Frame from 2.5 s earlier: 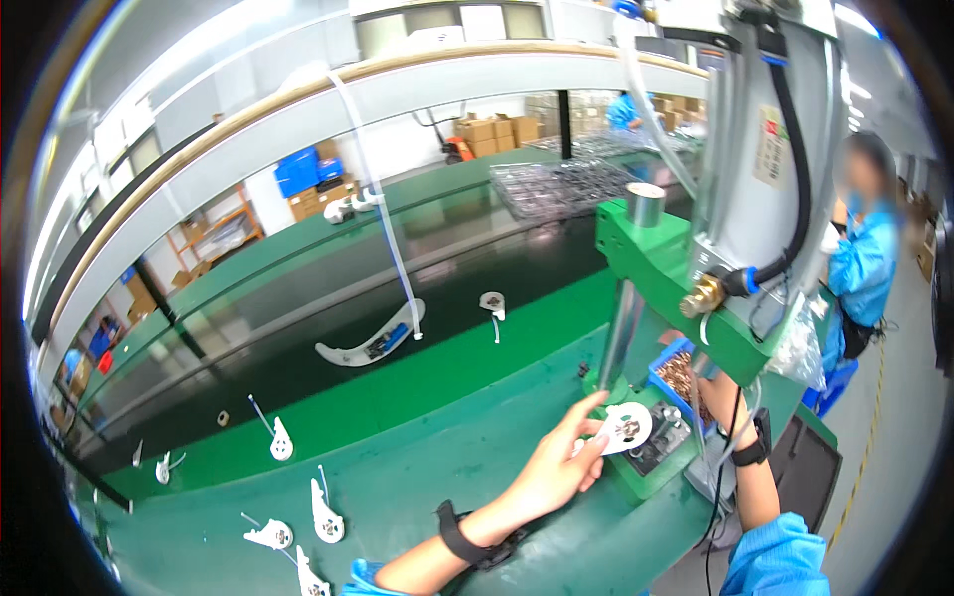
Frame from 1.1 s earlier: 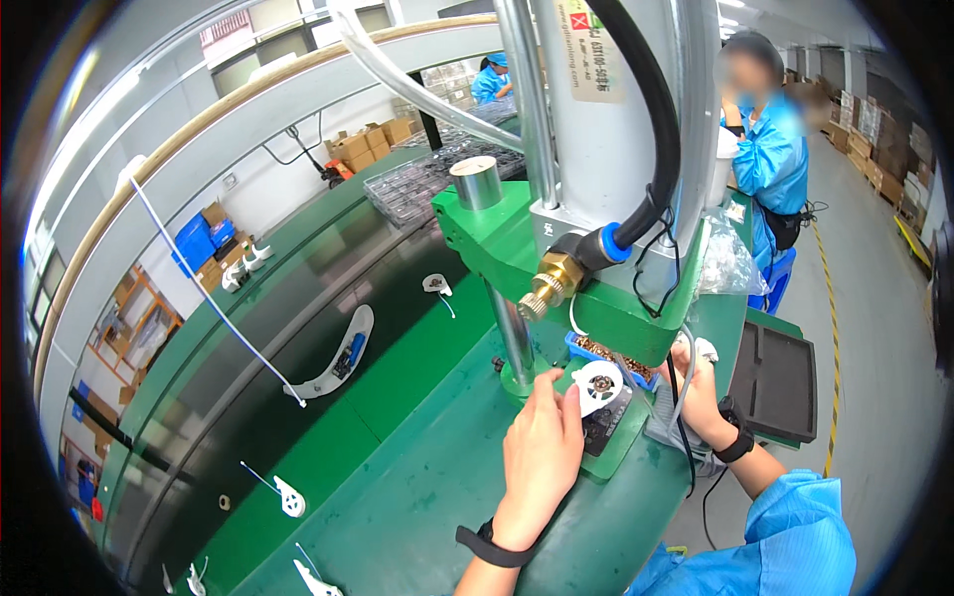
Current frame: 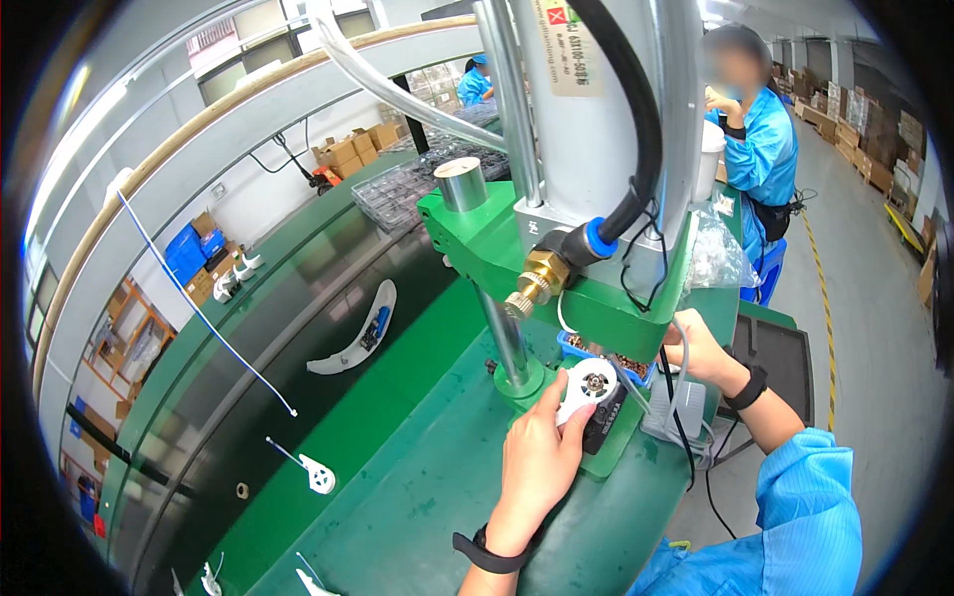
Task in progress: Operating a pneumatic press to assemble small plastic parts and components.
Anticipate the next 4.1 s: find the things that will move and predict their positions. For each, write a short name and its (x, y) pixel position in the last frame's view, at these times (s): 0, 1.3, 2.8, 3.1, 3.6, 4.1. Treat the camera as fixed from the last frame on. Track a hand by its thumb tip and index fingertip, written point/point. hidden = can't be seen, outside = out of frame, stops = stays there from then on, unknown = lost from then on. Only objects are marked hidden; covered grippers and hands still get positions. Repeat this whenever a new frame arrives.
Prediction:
white plastic lever part with metal insert: (590, 384) (571, 403) (398, 322) (408, 312) stops
white plastic lever part with metal insert: (319, 477) (319, 477) (319, 477) (421, 365) (375, 388) (389, 443)
left hand: (589, 408)/(561, 376) (593, 416)/(563, 382) (397, 360)/(392, 337) (423, 385)/(411, 365) (385, 388)/(381, 398) (393, 410)/(412, 404)
right hand: (645, 356)/(634, 341) (662, 364)/(670, 325) (685, 357)/(698, 361) (697, 355)/(704, 343) (687, 343)/(698, 325) (690, 340)/(679, 329)

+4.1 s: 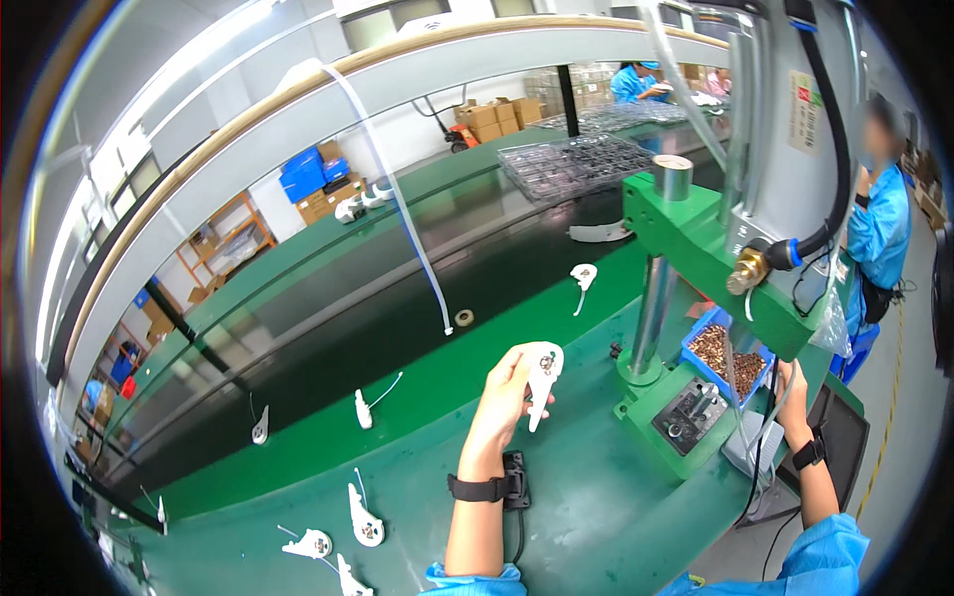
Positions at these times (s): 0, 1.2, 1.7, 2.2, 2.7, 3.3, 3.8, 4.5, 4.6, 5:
white plastic lever part with metal insert: (543, 372) (534, 425) stops
white plastic lever part with metal insert: (362, 411) (413, 389) (484, 429) (482, 447) stops
white plastic lever part with metal insert: (261, 429) (261, 429) (261, 429) (261, 429) (323, 402) (347, 371) (378, 441) (769, 336) (755, 351) (740, 347)
left hand: (530, 352)/(547, 353) (411, 402)/(408, 382) (470, 423)/(468, 430) (450, 404)/(434, 406) (365, 380)/(349, 381) (388, 339)/(394, 344) (462, 296)/(477, 297) (678, 346)/(672, 351) (689, 361)/(681, 367) (686, 362)/(675, 376)
right hand: (784, 377)/(779, 364) (775, 371)/(788, 345) (779, 369)/(788, 349) (726, 375)/(732, 365) (808, 349)/(808, 335) (742, 312)/(741, 306) (733, 328)/(735, 324) (738, 356)/(743, 340) (723, 353)/(729, 336) (731, 350)/(739, 332)

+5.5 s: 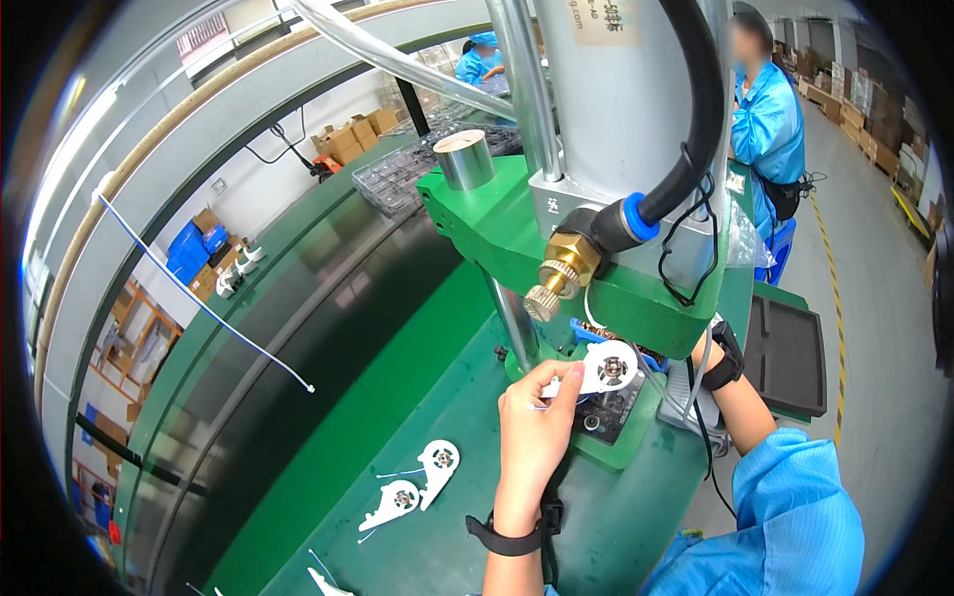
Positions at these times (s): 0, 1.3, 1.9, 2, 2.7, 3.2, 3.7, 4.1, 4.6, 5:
white plastic lever part with metal insert: (607, 368) (614, 371) (613, 372) (613, 367) (615, 369) (625, 365) (626, 365) (633, 325) (368, 441) (368, 441)
white plastic lever part with metal insert: outside outside outside outside outside outside outside outside outside (318, 506)
left hand: (579, 366)/(578, 370) (582, 387)/(574, 391) (584, 386)/(575, 390) (578, 382)/(570, 386) (582, 379)/(575, 386) (583, 382)/(575, 386) (587, 383)/(579, 388) (571, 350)/(571, 360) (325, 432)/(278, 441) (303, 491)/(282, 498)
right hand: (630, 312)/(630, 288) (664, 343)/(666, 334) (678, 322)/(675, 312) (676, 322)/(669, 310) (622, 370)/(617, 363) (687, 335)/(684, 312) (638, 327)/(630, 313) (628, 316)/(624, 297) (641, 329)/(644, 321) (661, 328)/(659, 317)

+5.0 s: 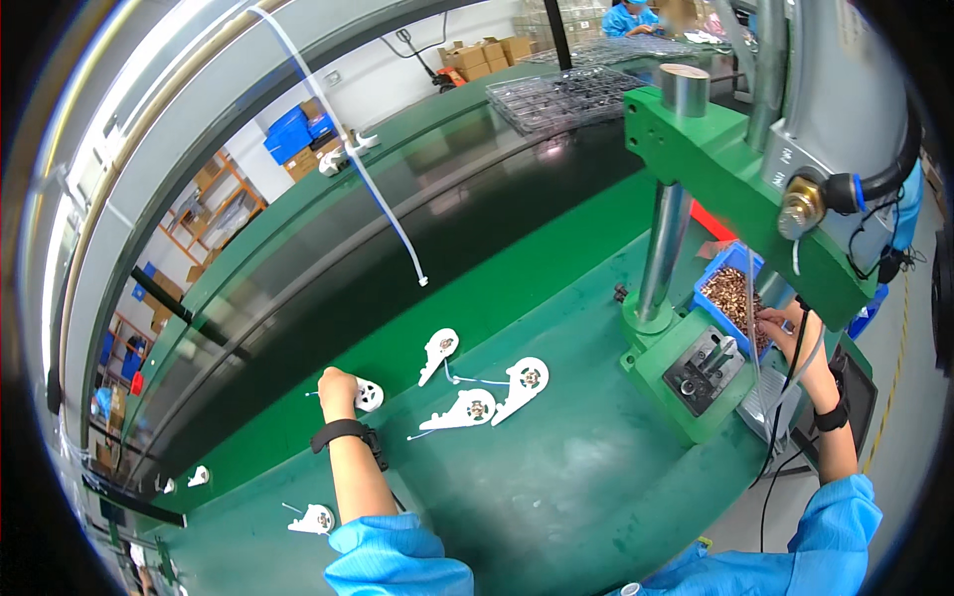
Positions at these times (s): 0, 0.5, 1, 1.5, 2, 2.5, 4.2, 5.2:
white plastic lever part with metal insert: (525, 381) (525, 381) (525, 381) (525, 381) (525, 381) (525, 381) (525, 381) (705, 332)
white plastic lever part with metal insert: (365, 395) (393, 378) (788, 317) (768, 323) (762, 328) (757, 339) (722, 339) (548, 260)
left hand: (359, 375)/(333, 377) (381, 355)/(371, 369) (695, 294)/(684, 306) (699, 310)/(687, 321) (697, 317)/(689, 334) (694, 319)/(688, 332) (687, 317)/(694, 333) (701, 330)/(673, 294)
right hand: (765, 325)/(766, 314) (780, 342)/(786, 327) (782, 350)/(785, 338) (788, 351)/(790, 342) (770, 362)/(769, 356) (775, 337)/(770, 323) (739, 319)/(736, 301) (785, 329)/(785, 317)

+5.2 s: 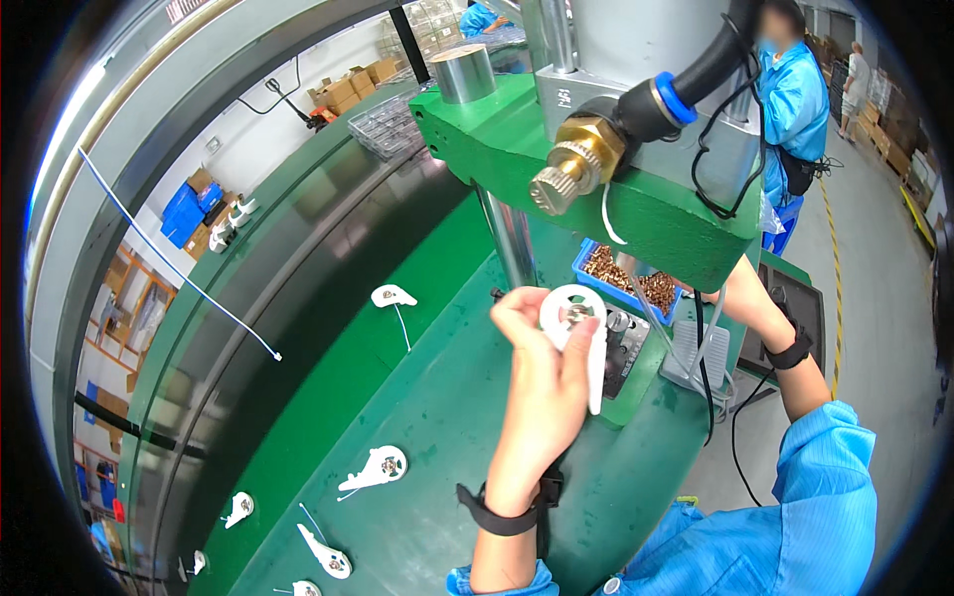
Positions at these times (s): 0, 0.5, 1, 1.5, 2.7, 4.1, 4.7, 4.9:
white plastic lever part with metal insert: (575, 320) (617, 316) (618, 319) (617, 318) (611, 324) (615, 322) (609, 333) (606, 331)
left hand: (577, 317)/(535, 289) (624, 322)/(610, 287) (628, 321)/(603, 305) (625, 325)/(606, 300) (586, 326)/(576, 300) (582, 338)/(586, 319) (580, 344)/(579, 323) (578, 343)/(578, 324)
right hand: (688, 279)/(685, 267) (693, 292)/(695, 285) (699, 303)/(697, 294) (692, 318)/(692, 310) (681, 329)/(680, 319) (682, 294)/(683, 253) (635, 290)/(622, 273) (633, 291)/(622, 274)

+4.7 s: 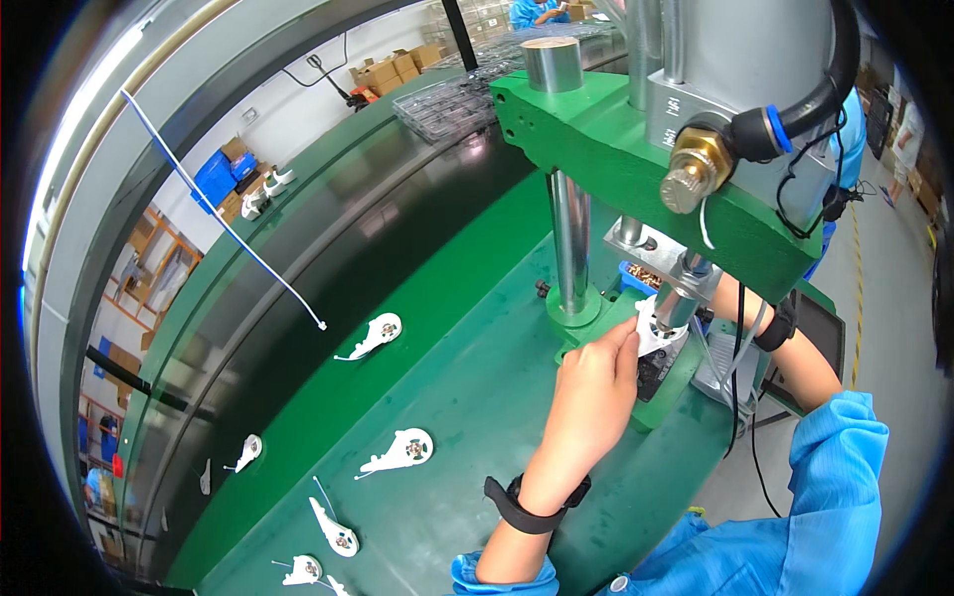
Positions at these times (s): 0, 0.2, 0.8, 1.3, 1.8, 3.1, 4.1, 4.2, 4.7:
white plastic lever part with metal insert: (659, 328) (656, 326) (449, 252) (449, 252) (449, 252) (449, 252) hidden hidden hidden
white plastic lever part with metal insert: (380, 332) (380, 332) (422, 294) (425, 270) (690, 305) (687, 312) (684, 302) (687, 309) (683, 310)
left hand: (634, 336)/(631, 316) (631, 335)/(630, 317) (420, 293)/(393, 285) (425, 297)/(426, 304) (648, 317)/(636, 316) (642, 332)/(636, 318) (641, 328)/(636, 318) (642, 327)/(636, 317) (639, 331)/(639, 329)
right hand: (679, 292)/(668, 275) (677, 293)/(667, 276) (693, 296)/(691, 265) (724, 299)/(723, 284) (725, 316)/(726, 303) (718, 299)/(711, 284) (726, 297)/(726, 276) (705, 293)/(708, 272) (674, 273)/(661, 256)

